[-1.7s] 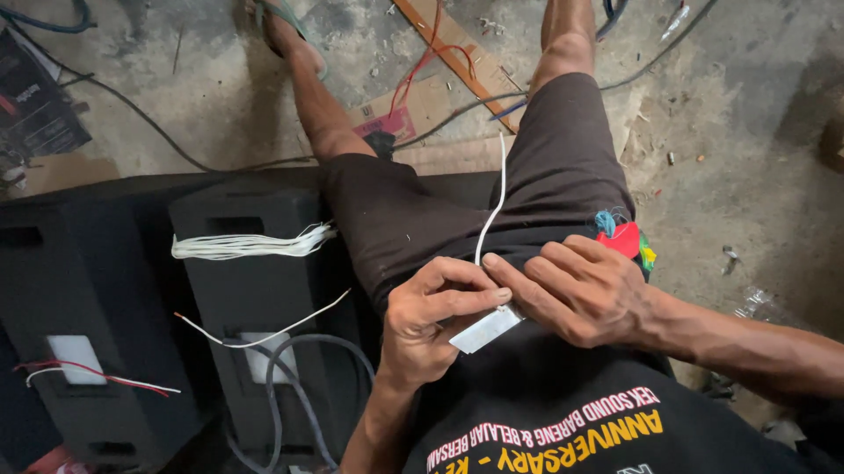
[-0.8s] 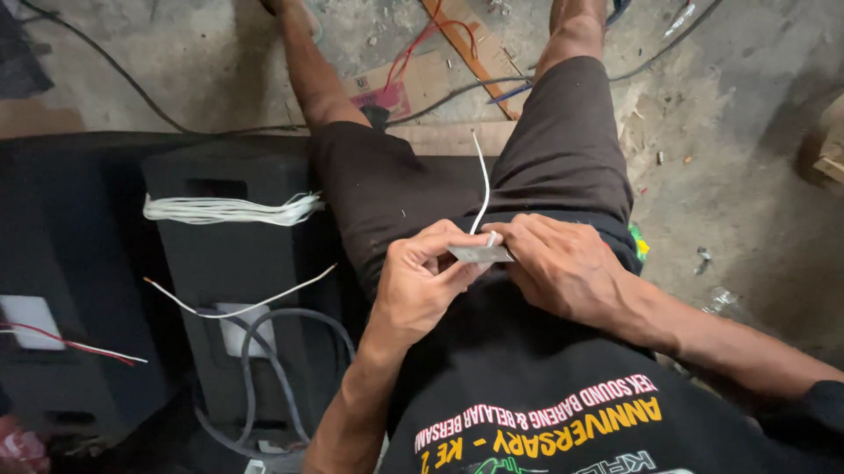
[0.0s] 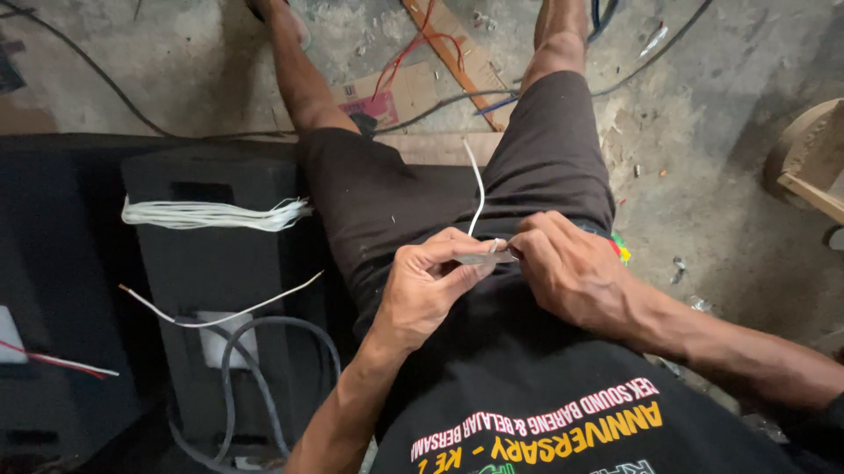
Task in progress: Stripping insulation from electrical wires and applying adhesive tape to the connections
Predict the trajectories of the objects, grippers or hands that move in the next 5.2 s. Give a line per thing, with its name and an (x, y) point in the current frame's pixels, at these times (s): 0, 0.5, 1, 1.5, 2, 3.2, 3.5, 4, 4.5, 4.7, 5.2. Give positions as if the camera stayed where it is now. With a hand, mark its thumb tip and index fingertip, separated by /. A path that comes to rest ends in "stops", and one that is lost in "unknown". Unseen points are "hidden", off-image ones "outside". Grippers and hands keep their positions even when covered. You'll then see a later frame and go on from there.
red utility knife: (505, 257) (507, 265) (501, 265) (499, 268) (496, 260) (545, 207) (584, 191) (596, 169) (575, 160) (574, 161) (581, 133)
short white wire: (481, 200) (487, 201) (485, 198) (485, 191) (448, 191) (470, 214) (495, 269) (451, 220) (466, 305) (478, 325) (492, 323)
left hand: (496, 265)/(499, 246) (494, 271)/(506, 254) (492, 274)/(499, 254) (491, 278)/(489, 262) (483, 273)/(482, 256) (515, 244)/(526, 220) (514, 238)/(581, 152) (544, 246)/(592, 200) (554, 233)/(555, 215) (540, 232)/(555, 206) (565, 212)/(560, 190)
right hand: (523, 247)/(523, 250) (517, 257)/(527, 270) (516, 256)/(532, 268) (511, 260)/(529, 269) (510, 251)/(523, 259) (575, 171)/(582, 170) (631, 137)/(638, 142) (655, 101)/(660, 109) (615, 107)/(630, 119) (619, 101)/(631, 116) (628, 56)/(646, 92)

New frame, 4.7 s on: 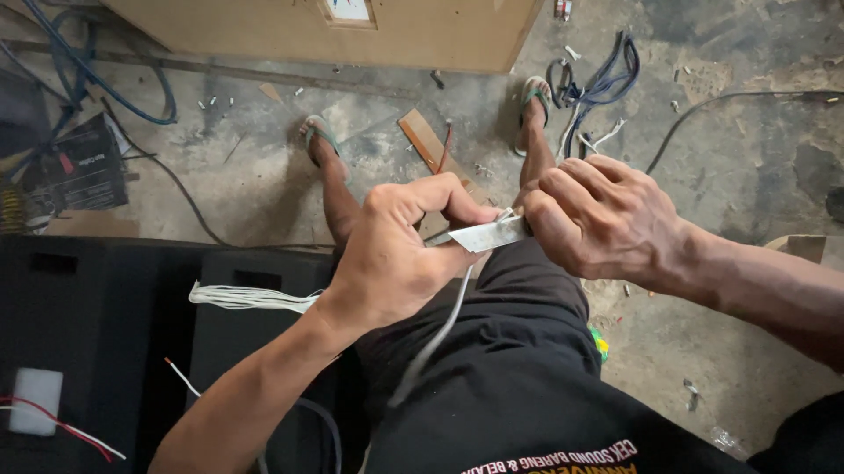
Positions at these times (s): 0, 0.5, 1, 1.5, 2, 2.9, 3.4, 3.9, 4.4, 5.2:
red utility knife: (517, 229) (514, 208) (521, 147) (529, 173) (515, 197) (525, 204) (515, 206) (506, 210) (551, 244) (508, 275)
short white wire: (455, 311) (461, 299) (504, 125) (480, 233) (489, 231) (451, 210) (424, 280) (433, 295) (506, 271) (398, 349)
left hand: (488, 249)/(493, 230) (496, 230)/(489, 213) (502, 166)/(475, 165) (481, 207)/(497, 160) (486, 220)/(502, 187) (489, 221)/(503, 196) (482, 221)/(483, 205) (483, 217)/(463, 207) (506, 287)/(498, 276) (457, 285)/(453, 289)
right hand: (537, 195)/(543, 201) (531, 168)/(542, 184) (539, 93)/(560, 104) (546, 142)/(557, 139) (541, 169)/(547, 169) (538, 179)/(554, 189) (528, 181)/(533, 184) (520, 195)/(520, 193) (517, 261)/(523, 252) (469, 280)/(471, 279)

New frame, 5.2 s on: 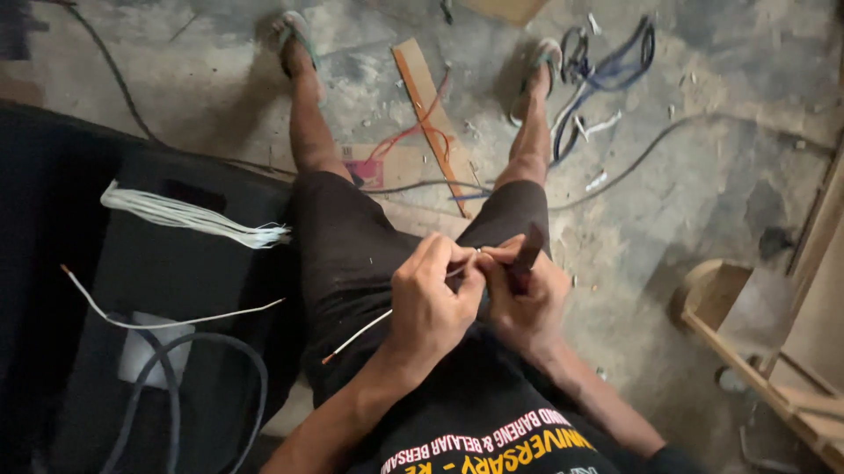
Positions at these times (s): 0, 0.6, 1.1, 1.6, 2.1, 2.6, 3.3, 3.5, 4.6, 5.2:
red utility knife: (525, 263) (529, 271) (522, 270) (515, 269) (507, 267) (561, 199) (596, 204) (586, 209) (568, 235) (578, 242)
short white wire: (388, 313) (363, 346) (417, 290) (398, 296) (399, 315) (530, 205) (552, 201) (451, 184) (384, 279) (405, 274)
left hand: (473, 262)/(468, 266) (476, 283)/(476, 290) (431, 340)/(411, 357) (451, 262)/(455, 284) (458, 269)/(454, 291) (481, 242)/(485, 247) (512, 229)/(515, 225) (522, 215)/(519, 216) (499, 230)/(489, 230) (500, 246)/(486, 256)
right hand: (480, 257)/(484, 257) (489, 296)/(489, 285) (562, 341)/(560, 349) (529, 253)/(553, 240) (473, 267)/(470, 270) (529, 227)/(529, 219) (566, 220)/(561, 213) (542, 218)/(545, 217) (520, 235)/(526, 208) (541, 233)/(543, 235)

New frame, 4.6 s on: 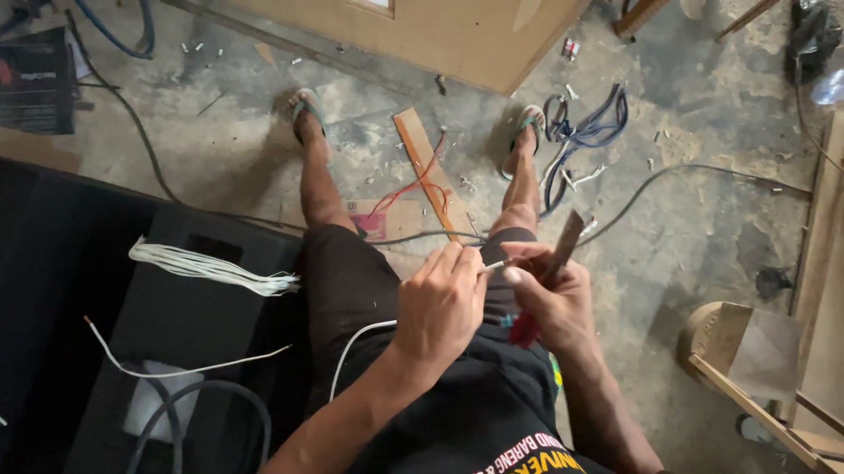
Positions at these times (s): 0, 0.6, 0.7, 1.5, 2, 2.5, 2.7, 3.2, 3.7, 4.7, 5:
red utility knife: (550, 274) (508, 291) (508, 292) (578, 241) (542, 254) (486, 259) (485, 257) (526, 238) (551, 227) (552, 280) (573, 281)
short white wire: (382, 324) (393, 321) (408, 323) (448, 219) (469, 165) stops
short white wire: (174, 374) (174, 374) (174, 374) (174, 374) (174, 374) (174, 374) (174, 374) (174, 374) (174, 374) (179, 393) (202, 361)
left hand: (484, 271)/(475, 271) (488, 286)/(475, 296) (498, 301)/(483, 299) (211, 339)/(193, 335) (231, 349)/(225, 340) (290, 368)/(287, 353) (284, 357)/(285, 358) (316, 330)/(310, 319) (341, 283)/(345, 277) (98, 348)/(95, 340) (127, 316)/(140, 318)
right hand: (506, 275)/(510, 250) (525, 273)/(527, 274) (541, 261)/(543, 271) (574, 205)/(578, 205) (550, 204)/(553, 207) (496, 241)/(508, 236) (493, 244)/(505, 240) (512, 257)/(513, 248) (532, 252)/(544, 255) (542, 269)/(561, 275) (543, 272)/(554, 248)

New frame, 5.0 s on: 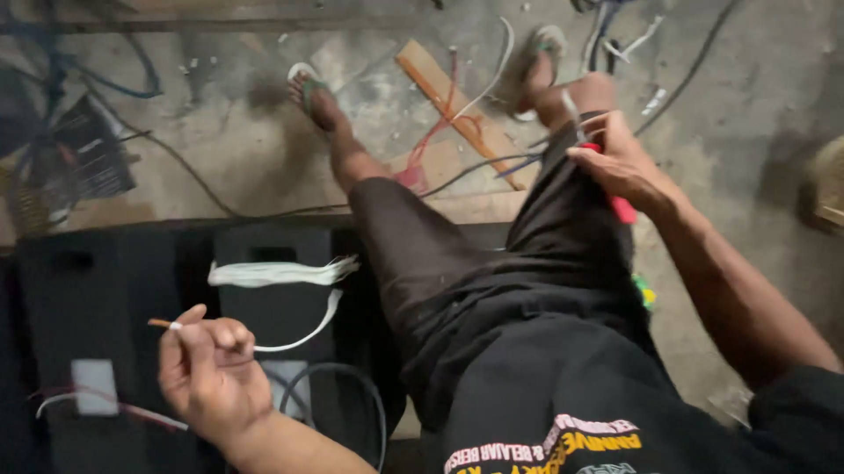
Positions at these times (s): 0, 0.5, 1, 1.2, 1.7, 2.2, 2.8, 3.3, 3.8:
red utility knife: (596, 158) outside hidden hidden hidden hidden outside stops
short white wire: (494, 82) (494, 82) (494, 82) (494, 82) (452, 28) (444, 34) outside (567, 157) (526, 192)
short white wire: (270, 349) (398, 101) (382, 122) (387, 127) (406, 148) (404, 171) (398, 128) (341, 142) (444, 176)
left hand: (188, 332)/(200, 330) (400, 78)/(416, 70) (374, 94)/(380, 96) (382, 93)/(390, 103) (392, 103)/(397, 105) (398, 138)/(401, 142) (422, 90)/(426, 84) (228, 86)/(236, 77) (470, 140)/(471, 125)
right hand: (575, 159)/(582, 128) outside (488, 88)/(487, 82) (469, 146)/(466, 141) (476, 137)/(474, 133) (466, 145)/(465, 142) (440, 133)/(444, 122) (506, 194)/(501, 186) (496, 185)/(496, 176)

